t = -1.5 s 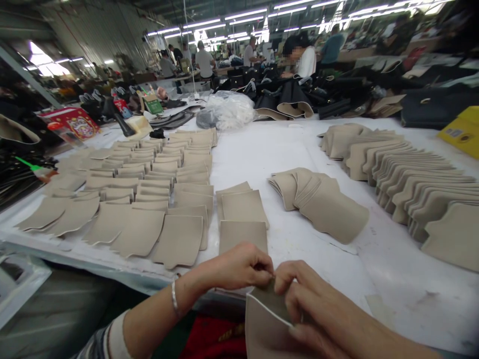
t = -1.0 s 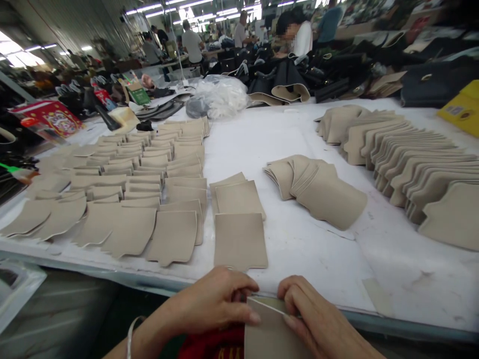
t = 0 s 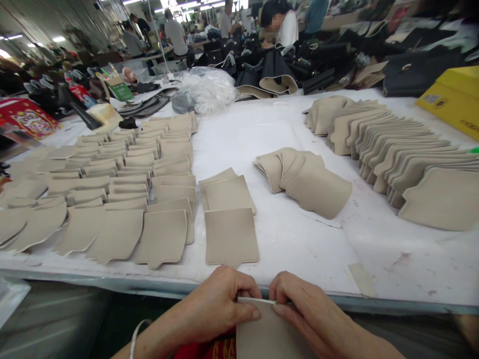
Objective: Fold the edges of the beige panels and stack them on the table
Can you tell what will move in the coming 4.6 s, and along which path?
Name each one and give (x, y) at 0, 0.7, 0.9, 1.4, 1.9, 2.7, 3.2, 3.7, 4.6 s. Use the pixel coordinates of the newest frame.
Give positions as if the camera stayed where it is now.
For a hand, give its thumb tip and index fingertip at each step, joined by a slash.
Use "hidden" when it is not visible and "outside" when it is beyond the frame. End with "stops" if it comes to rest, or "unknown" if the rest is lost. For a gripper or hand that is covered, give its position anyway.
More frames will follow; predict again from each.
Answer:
beige leather panel: (266, 334) (268, 335) (269, 338) (270, 333) (270, 335) (266, 335) (314, 265) (356, 204) (351, 202)
beige leather panel: (231, 236) (231, 236) (231, 236) (231, 236) (231, 236) (231, 236) (231, 236) (238, 237) (259, 289)
left hand: (256, 319)/(258, 317) (249, 316)/(256, 319) (263, 312)/(263, 324) (263, 311)/(265, 324) (267, 315)/(263, 328) (256, 308)/(241, 325) unknown
right hand: (279, 301)/(278, 313) (277, 307)/(272, 310) (270, 307)/(275, 318) (293, 316)/(300, 316) (288, 318)/(299, 323) (275, 311)/(265, 306) unknown

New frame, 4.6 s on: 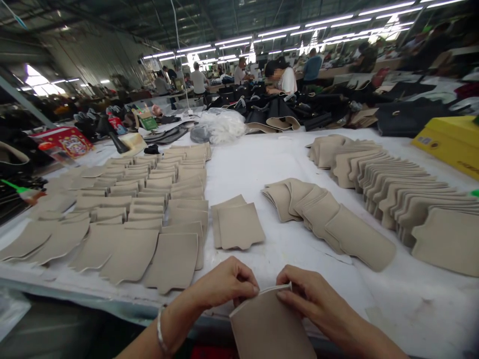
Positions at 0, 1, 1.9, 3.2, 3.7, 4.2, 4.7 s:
beige leather panel: (269, 327) (269, 358) (269, 346) outside outside outside outside
left hand: (257, 297)/(259, 303) (264, 316)/(263, 321) (266, 312)/(269, 319) (264, 348)/outside (276, 345)/outside (277, 356)/outside (286, 347)/outside
right hand: (281, 292)/(280, 296) (276, 317)/(273, 322) (290, 322)/(292, 340) (283, 338)/(283, 358) outside outside (311, 355)/outside

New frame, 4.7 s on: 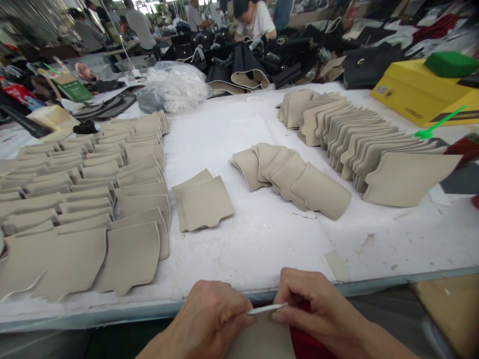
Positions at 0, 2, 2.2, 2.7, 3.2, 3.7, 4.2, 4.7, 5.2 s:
beige leather panel: (263, 336) (348, 196) (337, 193) stops
beige leather panel: (207, 203) (211, 200) (228, 218) (250, 240) (249, 288) (243, 315) (242, 324) (243, 325) (246, 321)
beige leather panel: hidden hidden (209, 207) (211, 222) (215, 215) stops
left hand: (251, 314)/(243, 333) (195, 222)/(205, 206) (198, 239)/(216, 218) (219, 260)/(225, 229) (236, 257)/(240, 266) (240, 280)/(239, 284) (243, 288)/(245, 292) (240, 277)/(243, 284) (240, 272)/(248, 277)
right hand: (276, 312)/(286, 319) (351, 158)/(357, 146) (294, 181)/(292, 179) (271, 212)/(277, 219) (268, 264)/(279, 272) (262, 287)/(244, 285) (256, 285)/(250, 291) (274, 291)/(257, 297) (266, 287)/(257, 302)

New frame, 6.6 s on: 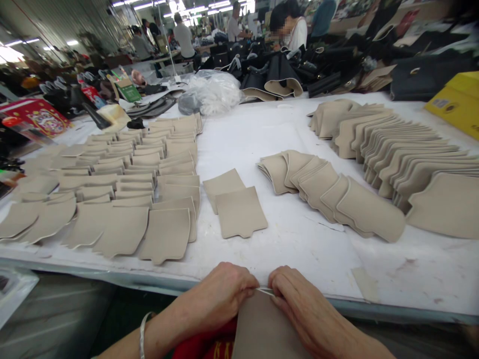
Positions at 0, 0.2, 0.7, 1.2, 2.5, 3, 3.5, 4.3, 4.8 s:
beige leather panel: (263, 327) (264, 330) (274, 334) (273, 332) (264, 318) (293, 272) (380, 202) (378, 208) (378, 208)
beige leather panel: (241, 212) (241, 212) (241, 212) (241, 212) (241, 212) (241, 212) (243, 214) (267, 279) (266, 299)
left hand: (254, 290)/(251, 312) (256, 294)/(259, 315) (268, 299)/(272, 313) (264, 297)/(269, 310) (258, 288)/(252, 300) unknown
right hand: (281, 295)/(274, 306) (281, 295)/(275, 308) (287, 305)/(280, 299) (295, 308)/(300, 314) (258, 286)/(267, 306) (343, 260)/(356, 283) (384, 167)/(399, 176) (280, 257)/(284, 261) (277, 274)/(263, 269)

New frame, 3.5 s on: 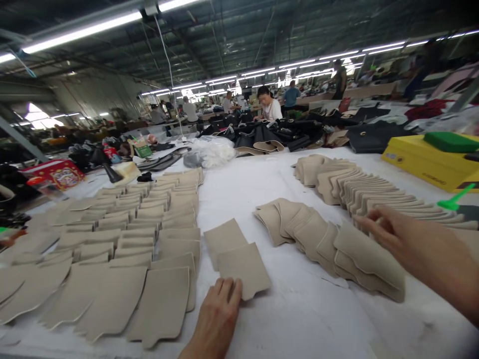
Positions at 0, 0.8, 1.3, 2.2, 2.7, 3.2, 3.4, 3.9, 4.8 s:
beige leather panel: (244, 270) outside outside outside outside outside outside outside outside
left hand: (228, 297)/(241, 280) (255, 310)/(260, 323) (265, 340)/(262, 353) (261, 345)/(262, 356) outside outside outside outside outside
right hand: (355, 223)/(371, 231) (286, 327)/(292, 332) (286, 352)/(269, 345) outside outside outside outside outside outside

